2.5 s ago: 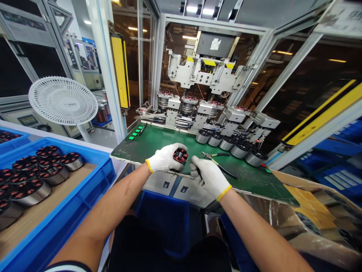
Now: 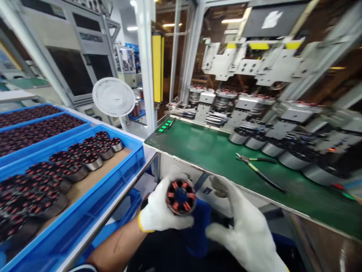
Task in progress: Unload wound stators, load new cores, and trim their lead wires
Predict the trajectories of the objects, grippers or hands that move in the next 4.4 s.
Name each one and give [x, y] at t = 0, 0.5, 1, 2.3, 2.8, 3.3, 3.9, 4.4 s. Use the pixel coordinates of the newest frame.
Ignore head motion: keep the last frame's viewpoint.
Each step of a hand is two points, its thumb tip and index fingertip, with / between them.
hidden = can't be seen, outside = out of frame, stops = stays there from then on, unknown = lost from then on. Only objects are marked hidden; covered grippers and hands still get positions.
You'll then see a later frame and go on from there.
copper-wound stator: [180, 197] [184, 221] [182, 225] [180, 224] [179, 224] [177, 226] [177, 230] [176, 230]
green and black wire cutters: [255, 166] [255, 166] [255, 166] [218, 230] [213, 230] [214, 239] [211, 226] [208, 225]
left hand: [191, 222]/[187, 179] [192, 256]/[198, 213] [184, 243]/[191, 203] [179, 240]/[179, 212] [176, 242]/[176, 212] [173, 248]/[174, 210] [172, 245]/[176, 204] [171, 245]/[175, 205]

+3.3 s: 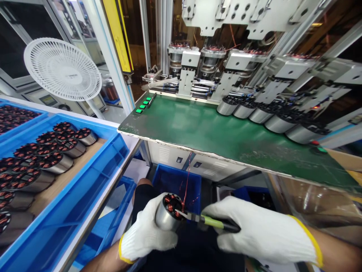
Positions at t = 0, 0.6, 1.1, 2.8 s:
copper-wound stator: [169, 212] [168, 221] [167, 221] [124, 215]
green and black wire cutters: [208, 221] [204, 206] [202, 206] hidden
left hand: [166, 236]/[165, 196] [164, 238]/[164, 194] [163, 237]/[164, 194] [127, 254]/[127, 200]
right hand: [224, 239]/[208, 227] [232, 221]/[205, 190] [229, 221]/[201, 191] unknown

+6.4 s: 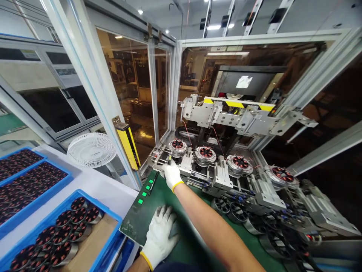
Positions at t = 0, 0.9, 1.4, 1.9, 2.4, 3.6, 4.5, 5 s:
green and black wire cutters: [170, 160] [186, 167] [199, 172] [203, 171] [199, 177] hidden [312, 207] [281, 260]
left hand: [178, 238]/[176, 216] [177, 235]/[175, 216] [175, 234]/[175, 218] [174, 233]/[176, 218] stops

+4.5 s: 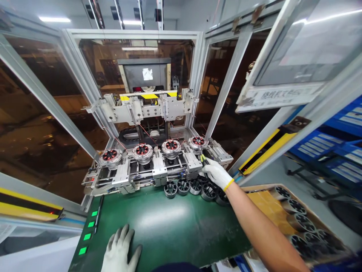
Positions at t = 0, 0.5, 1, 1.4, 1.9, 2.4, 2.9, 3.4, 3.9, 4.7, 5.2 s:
green and black wire cutters: [203, 159] [196, 208] hidden hidden hidden hidden hidden hidden [191, 211] stops
copper-wound stator: [110, 156] [110, 156] [110, 156] [112, 155] [110, 156] [110, 155] [110, 161] [102, 194] [114, 218] stops
copper-wound stator: [142, 150] [142, 150] [142, 150] [142, 150] [142, 150] [142, 150] [142, 150] [142, 150] [142, 150] [140, 151] [136, 209]
right hand: [204, 170]/[198, 161] [205, 220]/[199, 199] [192, 210]/[187, 193] [107, 159]/[104, 133] [112, 157]/[98, 139] [111, 158]/[100, 137] [111, 169]/[99, 147] [81, 166]/[68, 130] [150, 153]/[141, 135] [145, 157]/[134, 135] [139, 206]/[123, 180]

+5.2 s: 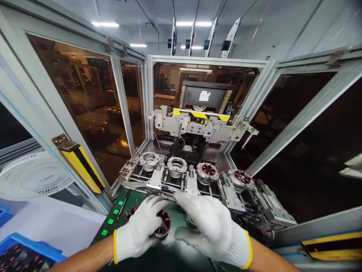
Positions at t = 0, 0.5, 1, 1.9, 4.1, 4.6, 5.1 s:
copper-wound stator: [161, 224] [156, 222] [151, 220] stops
copper-wound stator: [208, 170] [208, 170] [208, 175] [134, 256] hidden hidden hidden
left hand: [160, 246]/[162, 228] [174, 214]/[176, 206] [202, 185]/[207, 170] outside/[132, 264] unknown
right hand: [178, 231]/[171, 195] [226, 183]/[221, 164] [214, 187]/[209, 159] [202, 266]/[186, 244] outside outside outside

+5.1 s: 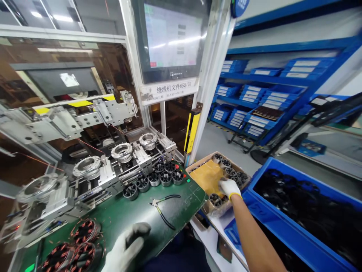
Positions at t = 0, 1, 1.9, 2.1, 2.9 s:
bare steel stator core: [223, 184] [147, 233] [143, 235] [142, 235] [136, 228]
left hand: [140, 236]/[141, 229] [139, 226]/[146, 214] [133, 230]/[143, 217] [132, 230]/[141, 217] [129, 235]/[138, 211]
right hand: [219, 181]/[217, 182] [253, 246]/[252, 241] [261, 244]/[263, 247] [255, 239]/[252, 234] [236, 217]/[236, 213]

